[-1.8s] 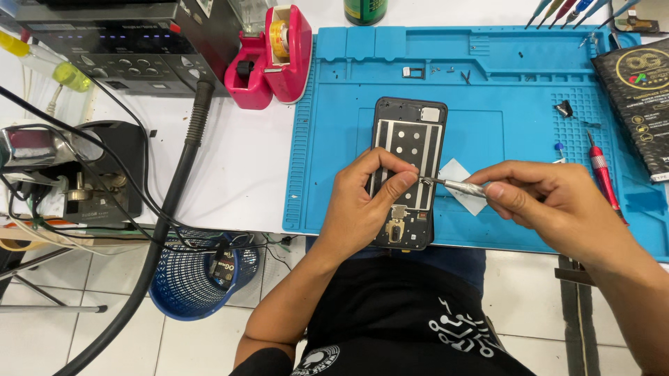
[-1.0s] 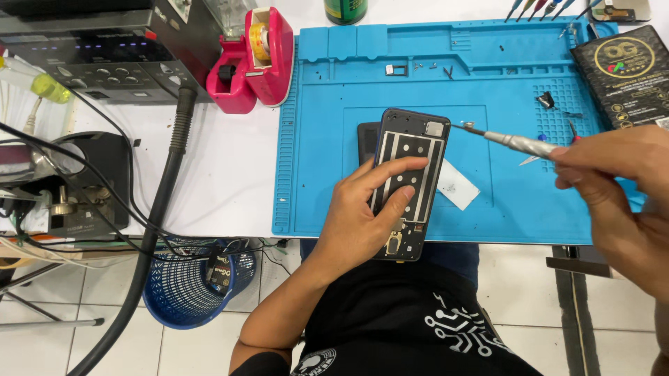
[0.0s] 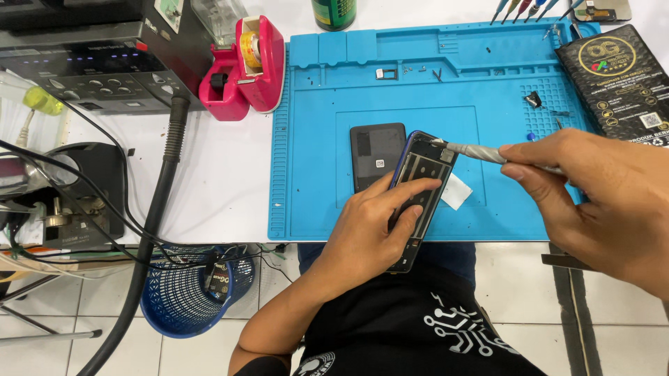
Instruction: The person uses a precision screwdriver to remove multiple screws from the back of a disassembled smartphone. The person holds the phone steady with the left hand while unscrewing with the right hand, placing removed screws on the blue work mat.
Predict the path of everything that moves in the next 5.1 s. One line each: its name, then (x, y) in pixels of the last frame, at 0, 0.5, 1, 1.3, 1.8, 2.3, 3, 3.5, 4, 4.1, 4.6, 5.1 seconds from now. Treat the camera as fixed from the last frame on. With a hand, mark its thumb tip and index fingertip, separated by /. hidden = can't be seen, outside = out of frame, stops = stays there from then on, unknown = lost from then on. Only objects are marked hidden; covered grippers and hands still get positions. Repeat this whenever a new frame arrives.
disassembled black smartphone: (414, 200) (424, 207) (427, 205) (429, 206) (429, 206) (423, 201) (368, 185) (365, 182) (362, 182) (362, 182) (363, 185) (367, 187)
silver precision screwdriver: (507, 157) (517, 169) (524, 173) (527, 170) (526, 171) (520, 156) (481, 57) (498, 66) (457, 153) (453, 155) (454, 167) (438, 174)
left hand: (415, 208)/(439, 182) (424, 216)/(449, 189) (430, 210)/(453, 188) (430, 210)/(453, 186) (428, 210)/(454, 186) (424, 208)/(445, 181) (371, 181)/(378, 174) (372, 179)/(379, 161) (374, 185)/(373, 172) (371, 181)/(372, 179) (379, 186)/(375, 190) (378, 185)/(375, 192)
right hand: (510, 167)/(509, 150) (526, 168)/(568, 195) (515, 186)/(522, 160) (497, 196)/(511, 141) (496, 178)/(529, 169) (499, 173)/(526, 149) (474, 59)/(474, 57) (489, 67)/(489, 68) (455, 150)/(452, 156) (450, 153)/(447, 160) (457, 171)/(447, 165) (451, 181)/(428, 169)

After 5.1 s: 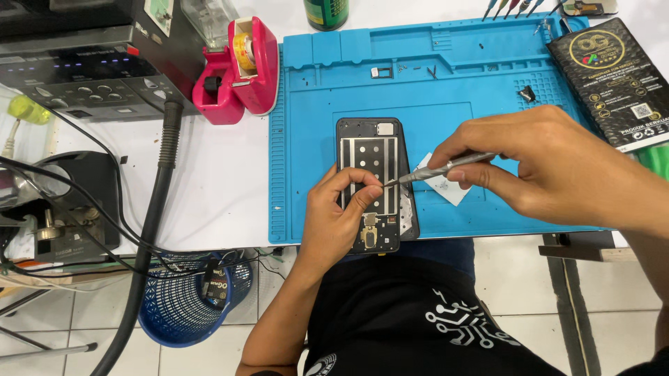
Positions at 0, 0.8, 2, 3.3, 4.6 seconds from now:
silver precision screwdriver: (441, 170) (439, 131) (439, 134) (424, 140) (430, 131)
left hand: (380, 184)/(377, 191) (374, 193)/(384, 168) stops
right hand: (454, 177)/(431, 166) (458, 135)/(432, 136) (414, 144)/(494, 147) (402, 192)/(414, 118) (422, 136)/(445, 125)

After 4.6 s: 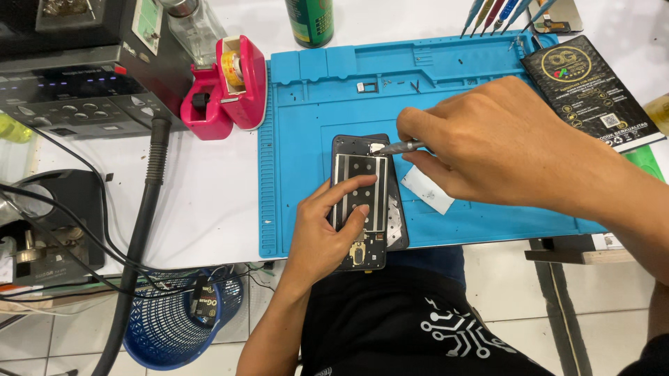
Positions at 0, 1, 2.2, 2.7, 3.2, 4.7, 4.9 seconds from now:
silver precision screwdriver: (416, 144) (414, 145) (441, 74) (458, 127) (429, 167) (448, 184) (444, 185)
left hand: (365, 205)/(374, 178) (363, 205)/(372, 177) (366, 202)/(374, 193) (361, 200)/(367, 185) (356, 195)/(361, 194) (377, 213)/(370, 209) (377, 213)/(368, 211)
right hand: (409, 150)/(430, 139) (398, 153)/(433, 136) (439, 78)/(438, 75) (460, 139)/(454, 122) (431, 176)/(424, 167) (446, 194)/(439, 183) (443, 199)/(433, 185)

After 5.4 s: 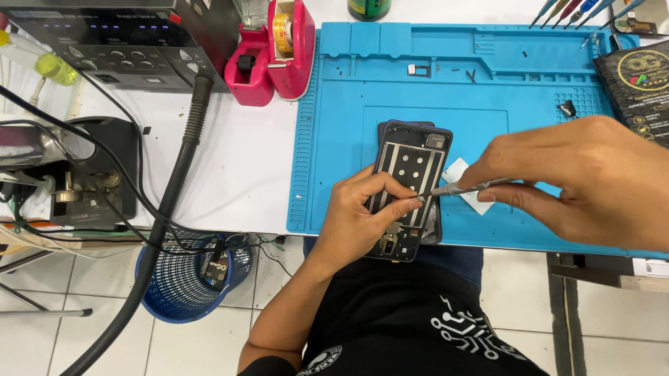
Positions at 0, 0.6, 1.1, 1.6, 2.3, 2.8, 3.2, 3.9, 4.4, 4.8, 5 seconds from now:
silver precision screwdriver: (486, 184) (488, 168) (480, 174) (510, 129) (502, 136) (504, 128) (503, 127) (504, 131) (499, 135) stops
left hand: (418, 202)/(410, 203) (411, 196)/(403, 194) (412, 193)/(400, 192) (410, 188)/(406, 191) (412, 192)/(406, 195) stops
right hand: (486, 199)/(463, 187) (490, 176)/(471, 164) (481, 175)/(462, 171) (523, 144)/(511, 126) (495, 147)/(532, 137) (487, 150)/(541, 130) (484, 162)/(517, 107) (483, 163)/(519, 114) (495, 142)/(509, 127) (483, 155)/(501, 115) (481, 146)/(513, 135)

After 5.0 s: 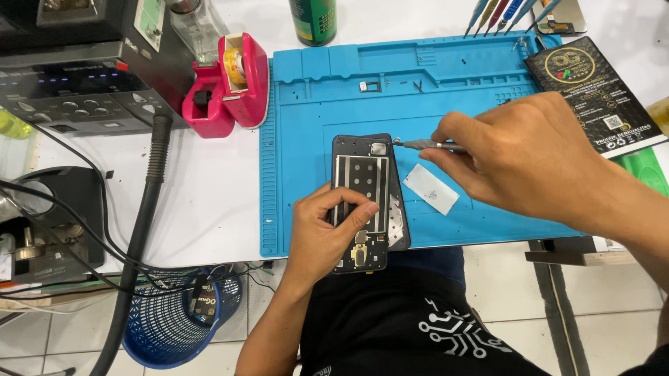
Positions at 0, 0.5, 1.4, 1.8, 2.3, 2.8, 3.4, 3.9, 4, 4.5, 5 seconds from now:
silver precision screwdriver: (441, 146) (448, 175) (435, 185) (457, 170) (452, 158) (448, 159) (449, 160) (445, 159) stops
left hand: (375, 204)/(371, 209) (371, 201)/(367, 202) (364, 204)/(360, 209) (371, 204)/(371, 181) (366, 204)/(375, 185) stops
right hand: (427, 154)/(453, 141) (437, 193)/(433, 173) (431, 199)/(424, 185) (462, 184)/(451, 170) (482, 152)/(455, 163) (444, 172)/(475, 152) (444, 169)/(502, 168) (432, 196)/(443, 139) (441, 162)/(455, 148) (428, 172)/(492, 170) (429, 200)/(445, 149)

